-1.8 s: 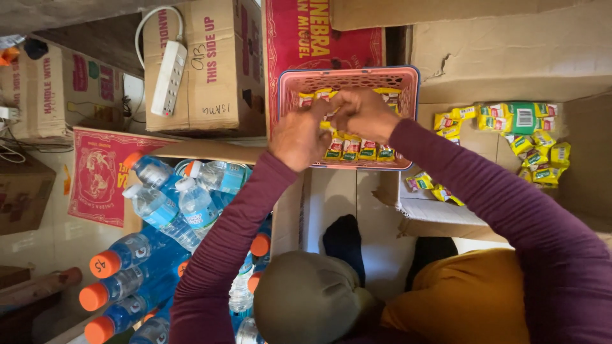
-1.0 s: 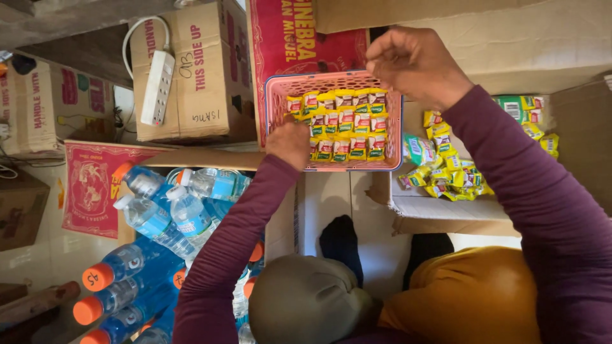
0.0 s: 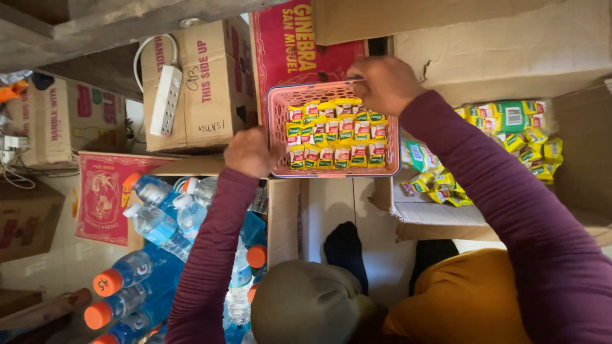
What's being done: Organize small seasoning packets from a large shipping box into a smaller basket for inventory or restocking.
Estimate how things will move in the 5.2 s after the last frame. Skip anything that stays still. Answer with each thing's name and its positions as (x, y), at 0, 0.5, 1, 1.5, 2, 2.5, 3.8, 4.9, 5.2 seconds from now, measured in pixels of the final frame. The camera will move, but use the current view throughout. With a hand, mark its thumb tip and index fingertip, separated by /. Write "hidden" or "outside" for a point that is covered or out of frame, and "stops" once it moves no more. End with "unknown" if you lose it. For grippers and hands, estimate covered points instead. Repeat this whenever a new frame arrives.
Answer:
pink plastic basket: (333, 130) (321, 131) (327, 125) (326, 120) (328, 117) (334, 114) stops
strip of yellow seasoning packets: hidden hidden hidden hidden hidden hidden (446, 150) (355, 163) (354, 171)
left hand: (281, 146)/(262, 144) (265, 107)/(268, 96) (307, 70)/(306, 55) (279, 91)/(267, 95) (286, 114)/(281, 109) (292, 115)/(285, 111) (270, 91)/(259, 80) (341, 168)/(341, 126) (347, 174)/(344, 150)
right hand: (356, 87)/(353, 77) (369, 116)/(366, 109) (369, 153)/(362, 126) (367, 138)/(369, 132) (370, 121)/(375, 124) (390, 123)/(388, 120) (439, 148)/(443, 139) (348, 161)/(331, 132) (344, 160)/(346, 149)

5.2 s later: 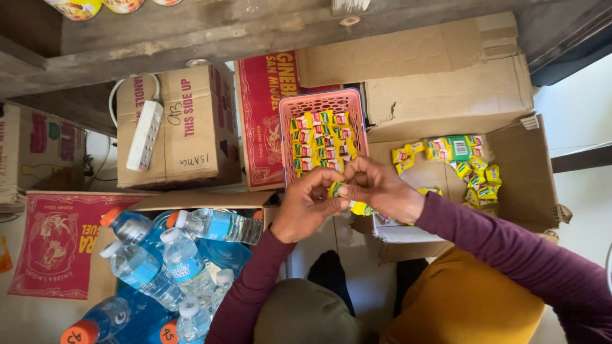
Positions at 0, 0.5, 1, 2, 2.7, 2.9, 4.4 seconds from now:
strip of yellow seasoning packets: (352, 201) (344, 190) (352, 204) (345, 194) (353, 195) (359, 194) (385, 170)
yellow seasoning packet: hidden (320, 175) (331, 199) (329, 196) (341, 193) (344, 199) (326, 153)
left hand: (346, 203)/(343, 182) (322, 183)/(318, 165) (339, 207)/(341, 198) (329, 188)/(335, 186) (342, 203)/(346, 188) (343, 208)/(345, 198) (321, 165)/(323, 154)
right hand: (343, 191)/(343, 181) (343, 195)/(333, 195) (356, 218)/(353, 209) (346, 188)/(346, 195) (353, 192)/(355, 192) (359, 209)/(352, 199) (376, 175)/(373, 175)

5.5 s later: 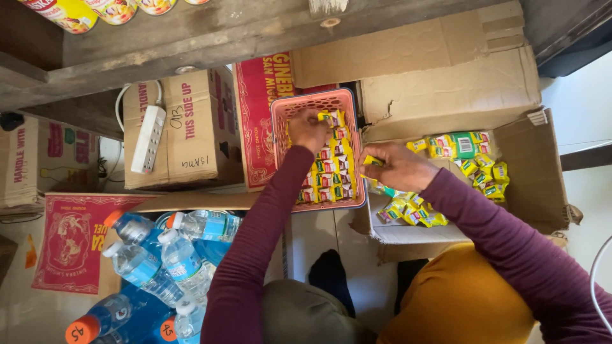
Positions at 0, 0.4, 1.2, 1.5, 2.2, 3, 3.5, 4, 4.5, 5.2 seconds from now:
strip of yellow seasoning packets: (371, 166) (368, 164) (368, 150) (369, 144) (350, 159) (351, 161) (358, 160) (354, 157) (394, 141) (382, 139)
yellow seasoning packet: hidden hidden (363, 139) (364, 134) (330, 151) (333, 155) (332, 157) (330, 155) (300, 139) (328, 126)
yellow seasoning packet: hidden hidden hidden hidden hidden hidden hidden hidden (398, 115) (381, 127)
left hand: (326, 122)/(322, 113) (327, 119)/(324, 118) (335, 122)/(332, 115) (356, 134)/(360, 113) (336, 153)/(345, 139) (341, 152)/(342, 153) (341, 163)/(344, 152) (341, 163)/(344, 154) (309, 147)/(312, 144) (329, 132)/(330, 125)
right hand: (360, 172)/(360, 169) (357, 171)/(357, 168) (368, 130)/(361, 133) (368, 126)/(363, 127) (355, 165)/(353, 164) (353, 156)/(353, 156) (356, 173)/(350, 171) (347, 167)/(346, 166) (387, 129)/(381, 131) (378, 131)/(372, 134)

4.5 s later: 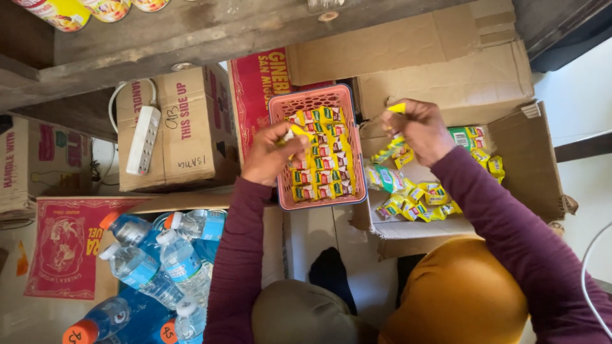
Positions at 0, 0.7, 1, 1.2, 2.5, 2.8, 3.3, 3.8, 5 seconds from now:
strip of yellow seasoning packets: (393, 136) (381, 134) (377, 134) (377, 134) (358, 134) (356, 149) (355, 157) (352, 150) (354, 166)
yellow seasoning packet: (298, 135) (325, 123) (330, 128) (331, 128) hidden hidden (329, 122) stops
yellow seasoning packet: (397, 109) (379, 121) (375, 121) (375, 122) (337, 119) (332, 143) (332, 152) (335, 146) (334, 165)
left hand: (307, 142)/(311, 140) (326, 128)/(327, 121) (326, 127)/(327, 131) (329, 129)/(326, 135) (350, 130)/(352, 120) (339, 142)/(342, 135) (348, 153)/(351, 150) (346, 139)/(345, 140) (342, 175)/(339, 169)
right hand: (385, 124)/(379, 126) (376, 126)/(370, 129) (372, 127)/(368, 130) (371, 126)/(366, 130) (370, 142)/(363, 139) (361, 152)/(358, 155) (358, 160)/(353, 159) (353, 149)/(349, 147) (352, 179)/(343, 172)

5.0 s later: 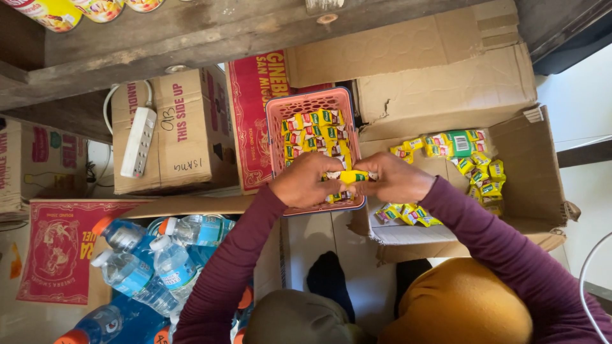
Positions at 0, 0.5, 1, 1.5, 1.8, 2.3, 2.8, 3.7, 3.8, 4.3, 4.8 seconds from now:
strip of yellow seasoning packets: (354, 178) (374, 208) (376, 176) (374, 175) (374, 174) (375, 174) (375, 174) (375, 171) (375, 170) (376, 163) (359, 152)
yellow seasoning packet: (334, 177) (327, 201) (319, 142) (326, 144) (334, 145) hidden hidden hidden hidden hidden (311, 133)
yellow seasoning packet: hidden (373, 206) (376, 174) (374, 173) (374, 172) (375, 172) (375, 172) (375, 169) (375, 168) (376, 161) (354, 149)
left hand: (342, 187)/(339, 181) (320, 209)/(325, 204) (323, 145)/(320, 136) (327, 150)/(325, 140) (336, 157)/(338, 138) (323, 140)/(331, 130) (330, 136)/(333, 126) (341, 149)/(330, 138) (339, 156)/(331, 147) (333, 150)/(332, 145) (367, 160)/(362, 146)
right hand: (352, 191)/(343, 183) (370, 221)/(370, 222) (374, 184)/(375, 187) (372, 184)/(375, 187) (370, 184)/(373, 186) (372, 183)/(375, 186) (370, 184)/(368, 186) (370, 181)/(367, 184) (370, 181)/(366, 183) (379, 177)/(371, 171) (366, 172)/(362, 136)

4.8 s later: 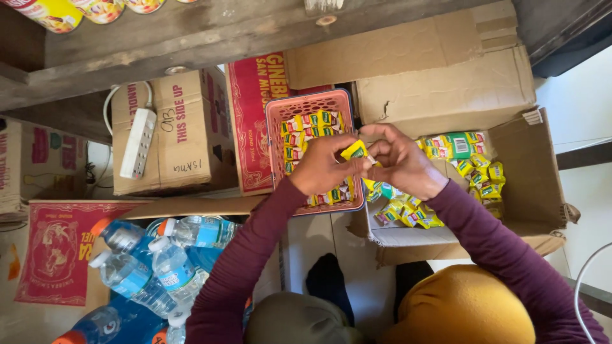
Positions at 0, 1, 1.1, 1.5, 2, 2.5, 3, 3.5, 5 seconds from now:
strip of yellow seasoning packets: (358, 154) (357, 184) (359, 186) (355, 172) (348, 178) (352, 174) (393, 144) (374, 150) (355, 164)
yellow seasoning packet: (353, 151) (338, 175) (340, 176) (340, 166) (328, 174) (330, 170) (308, 152) (324, 160) hidden
left hand: (365, 162)/(361, 148) (348, 181)/(348, 177) (349, 181)/(350, 178) (346, 162)/(346, 162) (339, 176)/(336, 171) (340, 177)/(342, 171) (314, 158)/(318, 151) (327, 164)/(329, 156) (347, 158)/(345, 159)
right hand: (365, 174)/(361, 138) (354, 185)/(346, 185) (357, 183)/(357, 190) (357, 165)/(360, 172) (350, 181)/(349, 181) (347, 181)/(344, 175) (382, 139)/(380, 141) (374, 157)/(363, 148) (354, 184)/(348, 137)

